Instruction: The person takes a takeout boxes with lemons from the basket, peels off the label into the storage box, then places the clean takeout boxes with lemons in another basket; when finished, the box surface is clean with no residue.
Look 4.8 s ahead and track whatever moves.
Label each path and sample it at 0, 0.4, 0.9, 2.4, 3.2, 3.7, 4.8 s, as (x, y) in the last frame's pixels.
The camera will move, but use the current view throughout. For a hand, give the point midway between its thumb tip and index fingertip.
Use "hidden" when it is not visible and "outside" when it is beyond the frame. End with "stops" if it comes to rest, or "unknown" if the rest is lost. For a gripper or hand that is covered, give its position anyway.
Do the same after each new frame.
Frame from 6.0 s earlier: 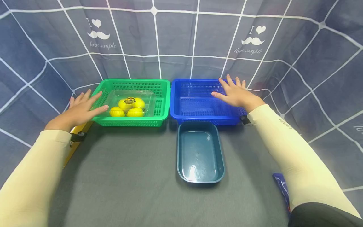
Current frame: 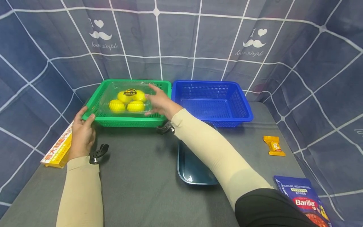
clear plastic takeout box with lemons: (129, 98) (127, 97) (125, 96) (135, 118) (135, 143) (138, 149) (139, 148)
round black and gold label sticker: (130, 93) (129, 90) (128, 89) (137, 110) (136, 134) (138, 142) (140, 143)
right hand: (144, 89) (144, 87) (144, 85) (159, 106) (159, 129) (159, 136) (158, 140)

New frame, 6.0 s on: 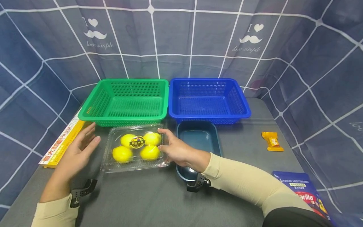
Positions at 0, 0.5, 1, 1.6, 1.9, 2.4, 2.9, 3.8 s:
left hand: (92, 131) (108, 143) (109, 144) stops
right hand: (155, 140) (155, 141) (155, 141) (155, 140) (155, 141) (155, 140) (154, 141) (139, 134)

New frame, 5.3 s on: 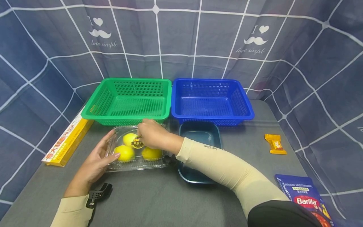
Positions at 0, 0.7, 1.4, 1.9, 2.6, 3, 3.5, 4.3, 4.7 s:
round black and gold label sticker: (138, 143) (136, 149) (148, 144) (176, 133) (196, 147) (196, 152) stops
right hand: (141, 140) (135, 142) (147, 139) (177, 129) (199, 142) (199, 143) (199, 133) (244, 118) (240, 116)

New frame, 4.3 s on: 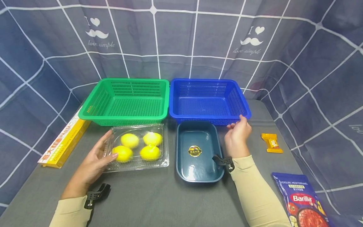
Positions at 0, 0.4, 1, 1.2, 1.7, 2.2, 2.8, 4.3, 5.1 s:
clear plastic takeout box with lemons: (137, 148) (136, 148) (137, 148) (137, 148) (137, 148) (136, 149) (135, 151) (149, 118) (166, 99)
left hand: (111, 144) (111, 143) (111, 143) (111, 143) (110, 144) (108, 145) (104, 147) (116, 110) (136, 88)
right hand: (241, 118) (237, 115) (233, 115) stops

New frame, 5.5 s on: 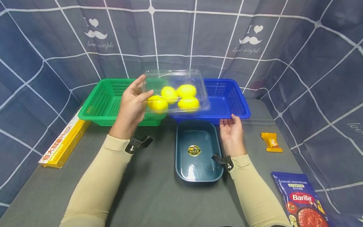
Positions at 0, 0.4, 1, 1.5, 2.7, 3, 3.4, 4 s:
clear plastic takeout box with lemons: (175, 93) (183, 90) (191, 87) (199, 90) (203, 101) (205, 101) stops
left hand: (147, 82) (156, 78) (168, 75) (176, 78) (186, 90) (189, 91) (187, 95) (193, 93)

